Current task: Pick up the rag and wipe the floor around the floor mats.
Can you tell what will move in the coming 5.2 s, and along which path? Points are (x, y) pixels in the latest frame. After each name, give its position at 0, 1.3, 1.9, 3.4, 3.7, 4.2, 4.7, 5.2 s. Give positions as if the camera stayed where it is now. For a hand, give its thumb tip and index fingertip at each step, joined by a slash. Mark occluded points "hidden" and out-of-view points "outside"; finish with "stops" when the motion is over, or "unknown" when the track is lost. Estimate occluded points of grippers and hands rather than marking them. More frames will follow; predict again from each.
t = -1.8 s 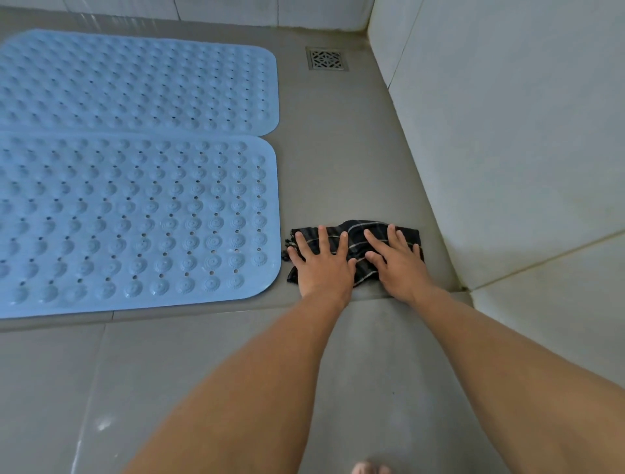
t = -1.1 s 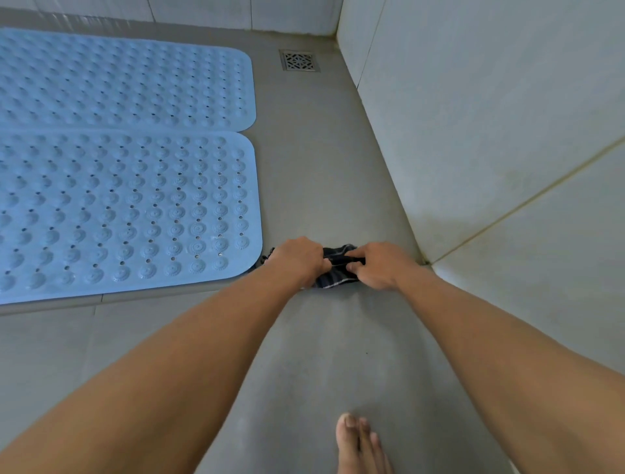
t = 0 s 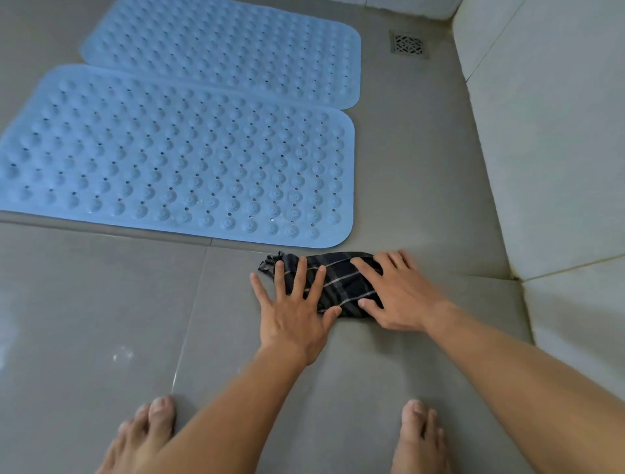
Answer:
dark plaid rag: (337, 282) (231, 272) (167, 264) outside outside outside outside outside
left hand: (339, 302)/(322, 260) (211, 272)/(195, 238) (146, 262)/(136, 234) outside outside outside outside outside
right hand: (360, 299)/(358, 258) (237, 282)/(254, 252) (175, 279)/(196, 246) outside outside outside outside outside

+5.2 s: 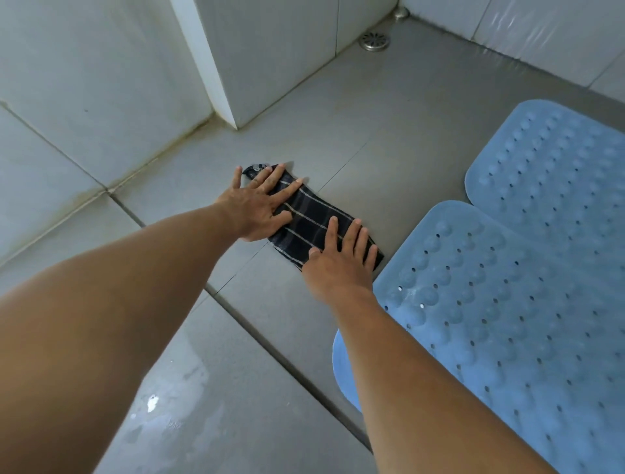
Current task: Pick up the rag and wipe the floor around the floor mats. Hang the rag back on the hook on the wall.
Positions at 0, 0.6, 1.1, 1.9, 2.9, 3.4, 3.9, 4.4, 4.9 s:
dark plaid rag: (309, 217) (343, 193) (351, 183) (378, 151) (435, 110) (447, 94) (467, 73) (480, 71) outside
left hand: (294, 208)/(302, 174) (332, 181)/(332, 151) (339, 172)/(333, 144) (374, 138)/(371, 114) (433, 94)/(430, 74) (443, 84)/(439, 64) (457, 58)/(462, 41) (471, 47)/(464, 39) outside
right hand: (318, 244)/(340, 215) (358, 204)/(387, 185) (366, 193)/(396, 175) (392, 155)/(421, 146) (447, 109)/(472, 104) (464, 91)/(484, 86) (485, 68)/(505, 64) (511, 69)/(515, 67) outside

